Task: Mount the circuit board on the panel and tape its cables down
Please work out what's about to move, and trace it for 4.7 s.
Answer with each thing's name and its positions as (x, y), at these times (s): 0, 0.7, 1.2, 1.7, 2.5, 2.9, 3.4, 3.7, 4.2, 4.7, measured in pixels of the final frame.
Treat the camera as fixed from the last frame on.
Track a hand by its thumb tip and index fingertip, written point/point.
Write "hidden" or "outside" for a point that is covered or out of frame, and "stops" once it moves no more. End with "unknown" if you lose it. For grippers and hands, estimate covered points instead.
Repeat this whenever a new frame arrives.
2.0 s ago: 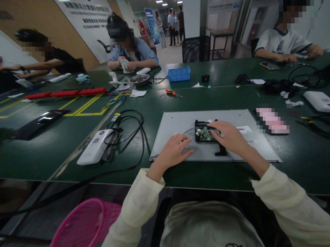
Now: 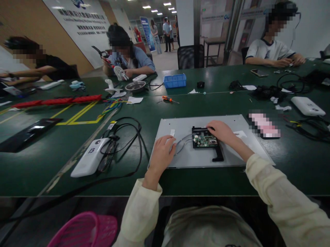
small white tape piece: (207, 126) (221, 124) (223, 123) (225, 122) (231, 121) stops
left hand: (175, 144)/(177, 141) (175, 145)/(177, 141) (177, 145)/(179, 140) (176, 144)/(176, 135) (188, 139)/(189, 133) (196, 129)/(196, 126) stops
right hand: (208, 129)/(205, 129) (225, 125)/(218, 122) (221, 129)/(217, 123) (222, 133)/(217, 126) (228, 133)/(225, 130) (237, 135)/(231, 134) (231, 139)/(230, 138) (245, 137)/(243, 137) (245, 128)/(245, 126) (232, 122)/(232, 124)

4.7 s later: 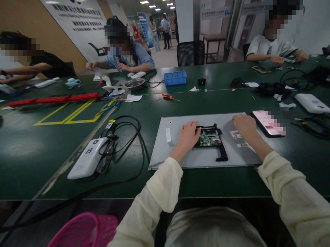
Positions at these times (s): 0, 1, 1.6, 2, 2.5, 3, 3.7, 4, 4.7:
small white tape piece: (233, 120) (207, 125) stops
small white tape piece: (235, 134) (235, 134) (235, 134) (235, 134) (235, 134) (235, 134) (234, 134) (226, 138) (223, 138)
left hand: (200, 128)/(200, 123) (206, 134)/(206, 130) (205, 134)/(206, 130) (205, 134)/(206, 130) (206, 133)/(206, 128) (218, 142)/(219, 136) (218, 144)/(220, 138) (218, 144)/(220, 138) (218, 144)/(224, 140)
right hand: (235, 119)/(235, 122) (211, 128)/(207, 128) (211, 127)/(207, 127) (212, 127)/(207, 127) (227, 124)/(221, 123) (246, 134)/(241, 130) (234, 134)/(232, 134) (226, 139)/(223, 137) (223, 139)/(220, 135)

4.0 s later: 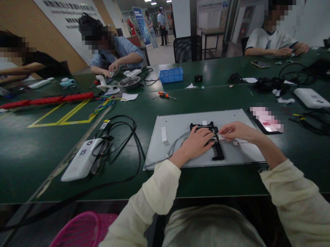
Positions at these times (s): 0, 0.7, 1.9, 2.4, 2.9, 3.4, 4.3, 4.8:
long white tape strip: (164, 134) (164, 134) (164, 134) (164, 134) (164, 134) (164, 134) (178, 148) (175, 149)
left hand: (213, 143)/(216, 137) (213, 143)/(220, 138) (214, 145)/(220, 140) (203, 133)/(207, 127) (163, 135)/(166, 126) (160, 129)/(161, 129) (174, 147)/(176, 143) (176, 152)/(177, 146)
right hand: (222, 138)/(219, 136) (219, 137)/(216, 133) (221, 137)/(219, 137) (221, 130)/(220, 131) (219, 131)/(217, 131) (219, 127)/(214, 125) (188, 175)/(181, 159) (186, 173)/(181, 161)

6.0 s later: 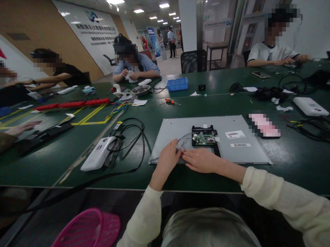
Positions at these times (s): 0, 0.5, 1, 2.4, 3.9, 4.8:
long white tape strip: (180, 148) (180, 147) (180, 147) (180, 147) hidden (171, 130)
small white tape piece: (205, 126) (205, 126) (205, 126) (205, 126) (205, 126) (217, 120)
left hand: (180, 149)/(180, 142) (179, 147)/(178, 144) (178, 143)/(177, 144) (184, 151)/(184, 144) (189, 129)/(192, 124) (196, 128)/(198, 128)
right hand: (187, 165)/(182, 158) (184, 164)/(183, 160) (184, 161)/(183, 160) (203, 144)/(196, 140) (219, 128)/(216, 123) (218, 122)/(214, 122)

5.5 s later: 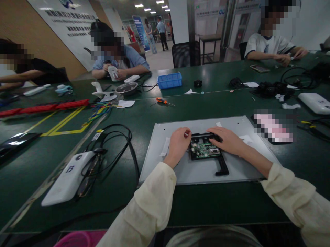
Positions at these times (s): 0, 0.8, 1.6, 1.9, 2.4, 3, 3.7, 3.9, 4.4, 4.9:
small white tape piece: (219, 124) (219, 124) (219, 124) (219, 125) (218, 124) (206, 132) stops
small white tape piece: (235, 140) (235, 140) (235, 140) (235, 140) (235, 140) (235, 140) (235, 140) (235, 140) (235, 138) (225, 150)
left hand: (190, 134)/(192, 134) (191, 136)/(193, 134) (190, 136)/(193, 134) (190, 136)/(193, 134) (190, 136)/(193, 134) (190, 136)/(193, 134) (190, 136)/(193, 134) (192, 135)/(196, 130) (213, 151)/(217, 147) (214, 153)/(219, 146)
right hand: (211, 140)/(206, 132) (212, 140)/(206, 135) (214, 136)/(208, 130) (222, 128)/(219, 124) (221, 127)/(220, 127) (209, 135)/(207, 137) (235, 133)/(232, 130) (238, 138)/(236, 135) (236, 139)/(235, 136) (227, 149)/(224, 150)

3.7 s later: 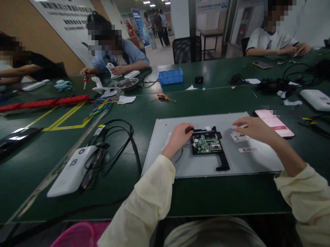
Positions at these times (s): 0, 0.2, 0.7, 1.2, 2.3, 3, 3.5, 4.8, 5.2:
long white tape strip: (168, 140) (168, 140) (168, 140) (168, 140) (168, 140) (169, 141) (169, 142) (174, 154) (173, 152)
small white tape piece: (236, 134) (236, 134) (235, 133) (226, 145) stops
left hand: (191, 132)/(194, 129) (194, 130)/(198, 125) (214, 145)/(218, 141) (215, 147)/(219, 141) unknown
right hand: (236, 128)/(232, 126) (239, 133)/(237, 131) (237, 134)/(235, 131) (228, 144)/(225, 145) (226, 145)/(224, 145) (225, 136)/(221, 136) (222, 138)/(219, 139) (189, 185)/(181, 171) (189, 186)/(182, 171)

